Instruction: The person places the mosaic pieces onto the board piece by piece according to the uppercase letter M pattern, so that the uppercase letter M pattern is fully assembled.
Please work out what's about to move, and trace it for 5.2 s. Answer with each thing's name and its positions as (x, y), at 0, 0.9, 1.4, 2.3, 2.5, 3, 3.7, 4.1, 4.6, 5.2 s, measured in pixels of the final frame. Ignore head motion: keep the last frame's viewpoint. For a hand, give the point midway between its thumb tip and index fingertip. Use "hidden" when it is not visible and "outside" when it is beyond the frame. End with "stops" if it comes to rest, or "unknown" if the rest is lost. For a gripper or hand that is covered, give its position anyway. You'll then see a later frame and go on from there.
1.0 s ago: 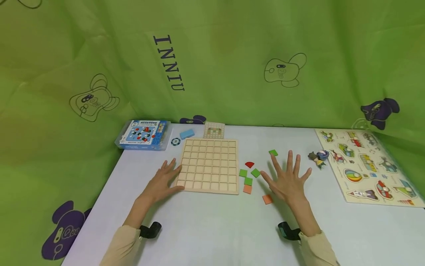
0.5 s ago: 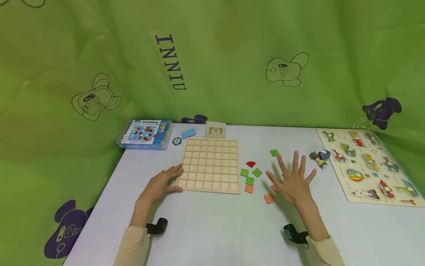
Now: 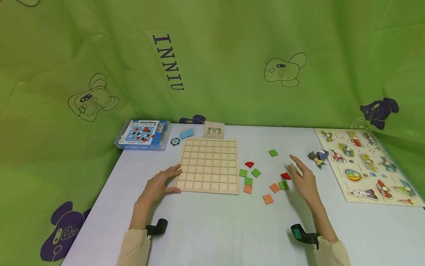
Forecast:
red quarter-circle tile: (250, 165) (250, 165) (250, 165) (240, 155) (224, 154) (196, 155) stops
green square tile: (273, 153) (273, 153) (273, 153) (273, 153) (273, 153) (273, 153) (273, 153) (273, 153) (272, 153) (216, 152)
right hand: (290, 161) (288, 170) (256, 165) (243, 156) (227, 153) (196, 155) (195, 153) (231, 154) (275, 153) (218, 152)

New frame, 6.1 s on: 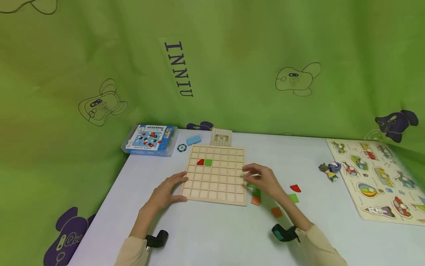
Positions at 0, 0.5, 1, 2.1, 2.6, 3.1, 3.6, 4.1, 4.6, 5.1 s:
green square tile: (264, 183) (264, 183) (264, 183) (264, 183) (264, 183) (263, 180) (266, 175) (231, 165) (224, 163) (224, 164)
orange square tile: (277, 212) (277, 211) (266, 185) (216, 163) stops
right hand: (244, 175) (280, 214) (268, 186) (245, 169) (287, 194) (267, 182) (270, 177) (234, 164) (229, 163) unknown

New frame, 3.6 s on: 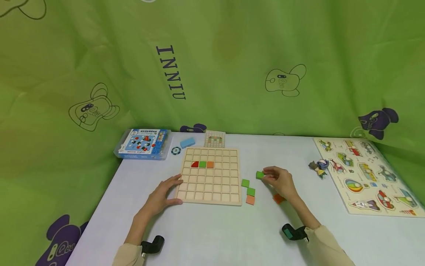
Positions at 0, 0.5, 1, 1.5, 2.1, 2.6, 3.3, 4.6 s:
red quarter-circle tile: (288, 186) (288, 186) (288, 186) (288, 186) (261, 166) (255, 167) (246, 174) (226, 165)
green square tile: (260, 174) (226, 165) (218, 164) stops
right hand: (264, 176) (228, 165) (223, 163) unknown

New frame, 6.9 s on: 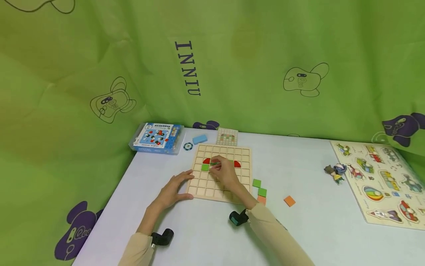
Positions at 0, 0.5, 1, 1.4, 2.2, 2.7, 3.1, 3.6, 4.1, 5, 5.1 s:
green square tile: (257, 183) (257, 183) (257, 183) (257, 183) (257, 183) (257, 183) (257, 183) (262, 173) (233, 170) (221, 169) (221, 169)
orange square tile: (290, 201) (289, 200) (289, 199) (245, 180) (203, 175) stops
right hand: (209, 166) (263, 178) (292, 200) (248, 181) (208, 174) (268, 185) (258, 182) (264, 174) (236, 171) (266, 187) (269, 192)

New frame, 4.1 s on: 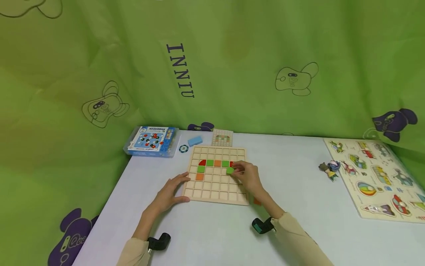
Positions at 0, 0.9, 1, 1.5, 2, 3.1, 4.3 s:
green square tile: (230, 171) (217, 170) stops
green square tile: (259, 191) (259, 191) (259, 191) (257, 181) (255, 173) (233, 171) (233, 172)
orange square tile: (257, 202) (257, 202) (257, 202) (257, 202) (257, 202) (257, 202) (252, 184)
right hand: (233, 171) (262, 186) (266, 191) (260, 184) (258, 174) (233, 163) (257, 186)

